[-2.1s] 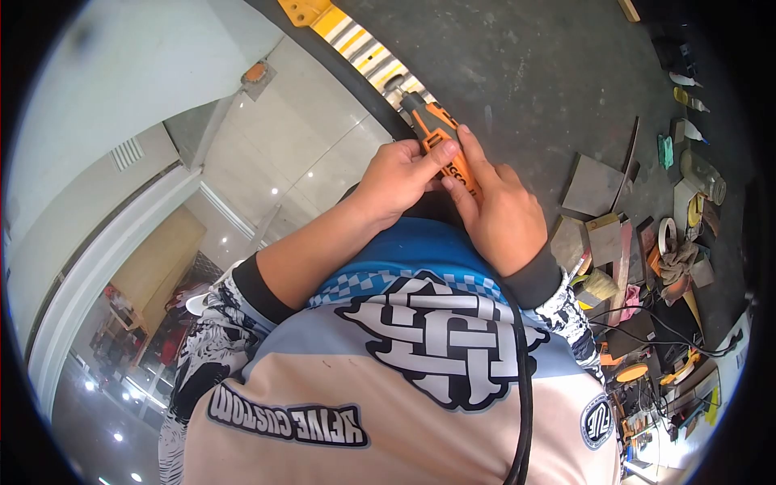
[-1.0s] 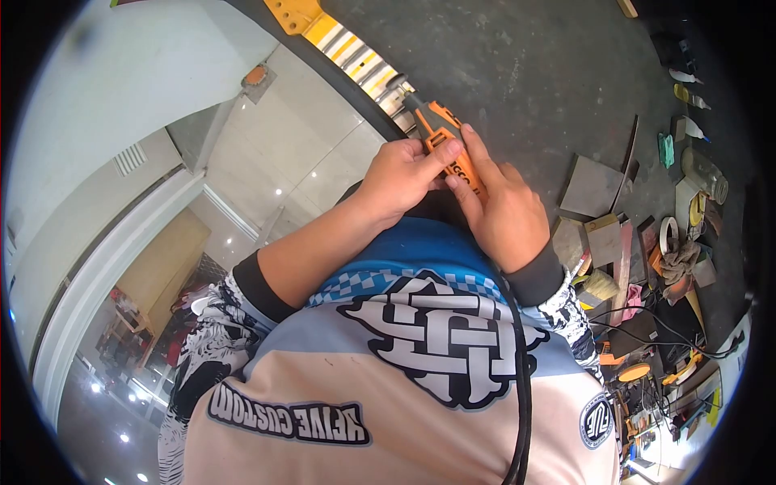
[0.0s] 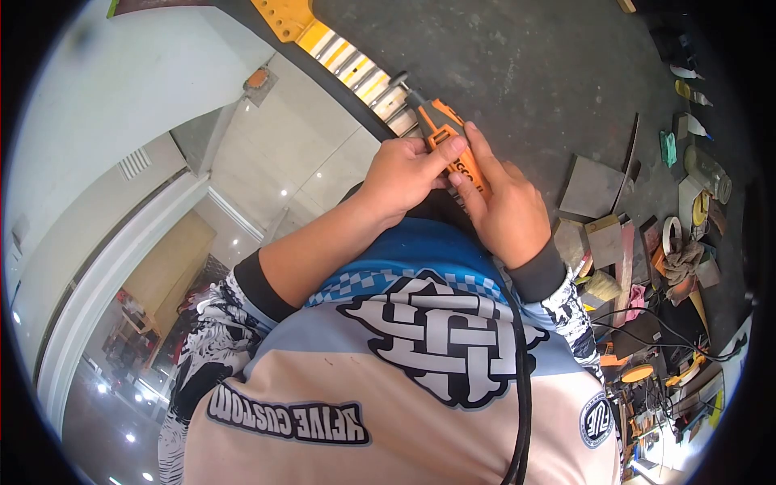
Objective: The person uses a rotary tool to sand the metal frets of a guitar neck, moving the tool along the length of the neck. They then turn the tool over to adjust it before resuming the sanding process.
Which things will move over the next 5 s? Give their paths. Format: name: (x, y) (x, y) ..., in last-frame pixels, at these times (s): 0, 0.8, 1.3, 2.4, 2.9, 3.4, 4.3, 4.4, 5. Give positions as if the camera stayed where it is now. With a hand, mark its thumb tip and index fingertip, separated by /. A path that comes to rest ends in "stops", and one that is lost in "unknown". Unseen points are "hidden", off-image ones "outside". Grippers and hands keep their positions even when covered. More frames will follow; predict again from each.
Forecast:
orange and grey rotary tool: (451, 142) (422, 186) (425, 187) (428, 178) (436, 174) (440, 172) (449, 166) (450, 165) (456, 162)
left hand: (459, 136)/(458, 151) (428, 188)/(440, 194) (429, 187)/(441, 196) unknown
right hand: (456, 177)/(471, 125) (431, 228)/(439, 176) (428, 228)/(439, 178) (435, 221)/(448, 169) (442, 218)/(456, 166) (448, 216)/(462, 163) (454, 208)/(469, 156) (455, 207)/(471, 155) (460, 202)/(476, 149)

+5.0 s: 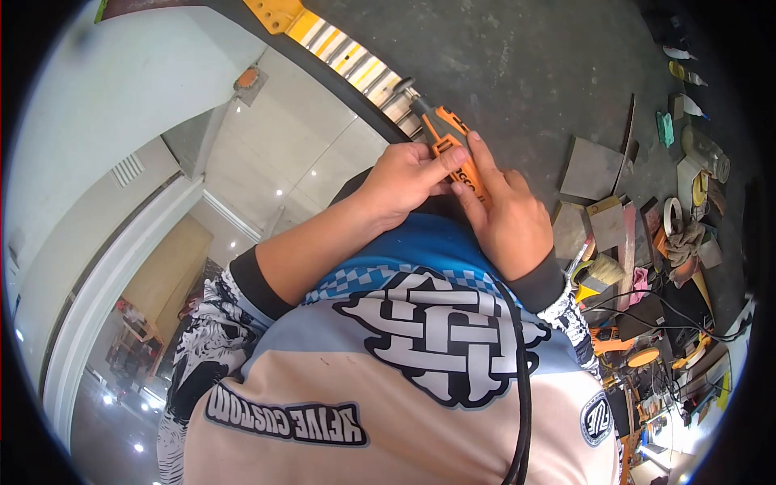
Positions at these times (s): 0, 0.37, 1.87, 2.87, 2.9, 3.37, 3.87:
orange and grey rotary tool: (452, 148) (456, 145) (474, 166) (430, 194) stops
left hand: (460, 144)/(467, 158) (463, 141)/(468, 156) (483, 168)/(482, 182) (434, 196)/(447, 199) (434, 196)/(447, 199) (433, 189)/(447, 197) (438, 188)/(451, 195)
right hand: (459, 189)/(473, 133) (462, 186)/(475, 131) (474, 210)/(496, 158) (437, 236)/(446, 188) (437, 236)/(446, 188) (438, 233)/(447, 184) (440, 231)/(451, 183)

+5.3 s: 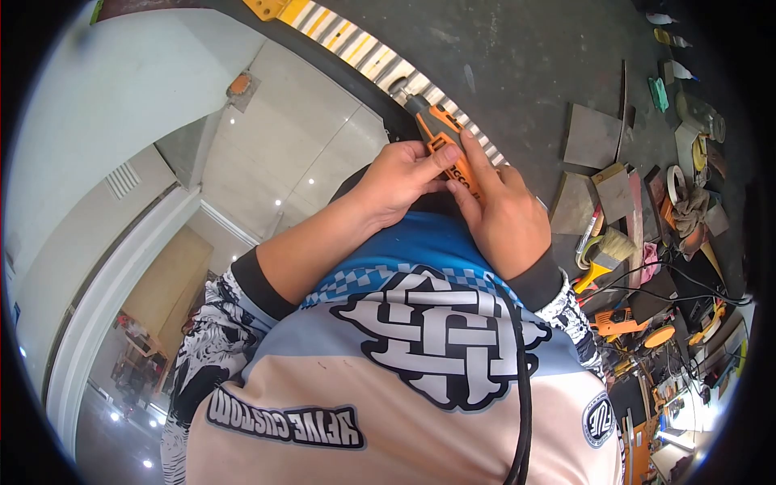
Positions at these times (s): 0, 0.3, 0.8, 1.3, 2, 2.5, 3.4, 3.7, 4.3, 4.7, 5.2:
orange and grey rotary tool: (446, 143) (449, 141) (455, 136) (462, 130) (467, 127) (469, 127) (443, 166) (445, 166) (448, 167) (452, 164) (457, 161)
left hand: (452, 141)/(461, 156) (454, 140)/(465, 153) (460, 135)/(469, 148) (468, 127)/(474, 143) (475, 125)/(477, 142) (479, 123)/(478, 139) (451, 170)/(459, 178) stops
right hand: (454, 188)/(465, 132) (458, 185)/(469, 131) (464, 180)/(474, 125) (470, 173)/(481, 116) (478, 170)/(487, 114) unknown

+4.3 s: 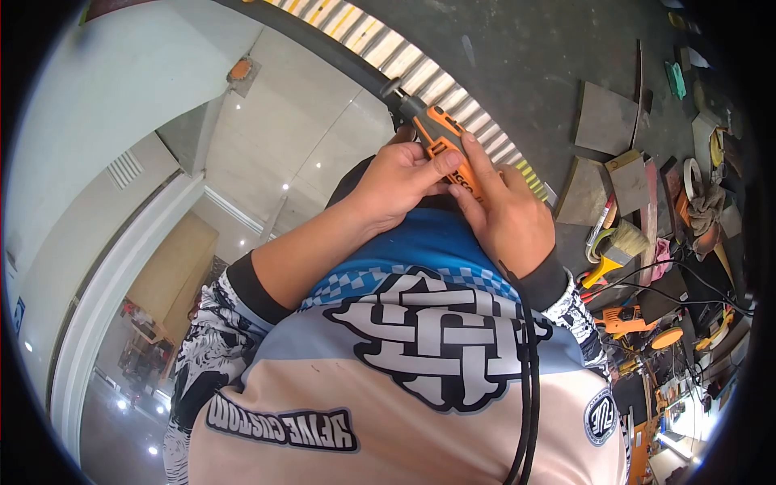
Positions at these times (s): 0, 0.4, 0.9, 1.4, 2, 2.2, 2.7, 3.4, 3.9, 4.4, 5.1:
orange and grey rotary tool: (445, 145) (449, 142) (454, 139) (459, 134) (465, 128) (467, 126) (471, 122) (479, 117) (482, 113) (483, 112) (456, 152)

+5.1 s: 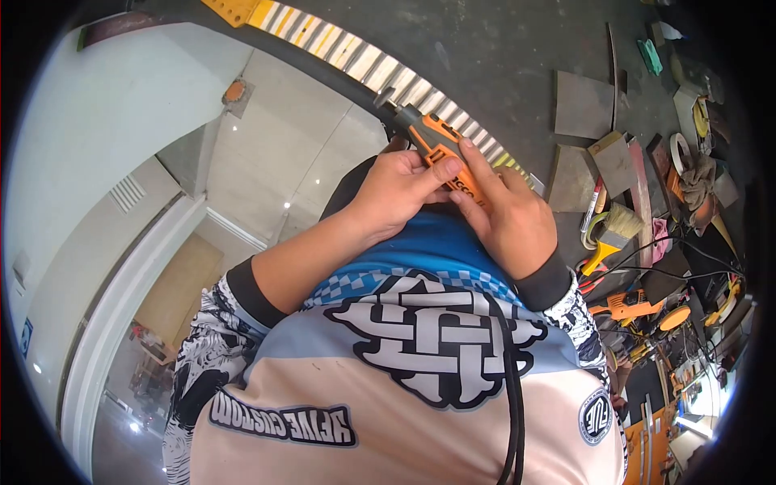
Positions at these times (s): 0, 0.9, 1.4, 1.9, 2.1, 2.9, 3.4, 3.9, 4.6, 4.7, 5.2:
orange and grey rotary tool: (441, 150) (446, 156) (443, 154) (447, 152) (448, 151) (456, 143) (460, 137) (464, 133) (469, 130) stops
left hand: (454, 154)/(462, 163) (454, 156)/(461, 165) (450, 157)/(460, 163) (456, 154)/(463, 162) (456, 153)/(463, 161) (465, 143)/(469, 153) (469, 137)/(473, 148) (473, 132)/(476, 145) (476, 128)/(478, 144) stops
right hand: (459, 197)/(462, 139) (464, 196)/(461, 144) (460, 197)/(460, 144) (462, 195)/(465, 142) (463, 193)/(466, 140) (470, 184)/(473, 132) (475, 177)/(478, 124) (479, 173)/(483, 119) (483, 169)/(487, 114) stops

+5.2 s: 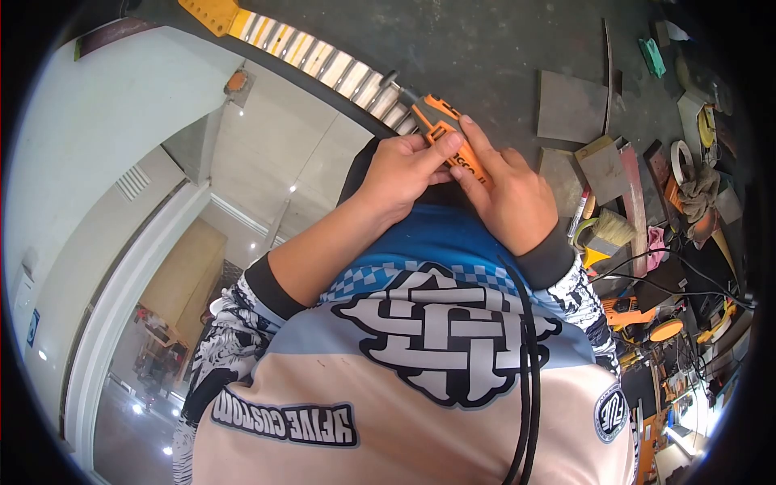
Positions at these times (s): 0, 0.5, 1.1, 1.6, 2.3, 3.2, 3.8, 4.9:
orange and grey rotary tool: (446, 133) (459, 154) (427, 175) (425, 173) (428, 172) (432, 168) (435, 164) (439, 157)
left hand: (454, 131)/(457, 147) (464, 153)/(466, 160) (427, 179)/(443, 178) (425, 176)/(443, 175) (427, 173)/(444, 174) (432, 169)/(447, 169) (436, 166)/(449, 167) (442, 158)/(453, 162)
right hand: (458, 174)/(464, 117) (472, 196)/(481, 131) (445, 220)/(440, 171) (443, 216)/(438, 168) (444, 213)/(441, 165) (447, 210)/(445, 161) (450, 208)/(450, 157) (455, 202)/(457, 148)

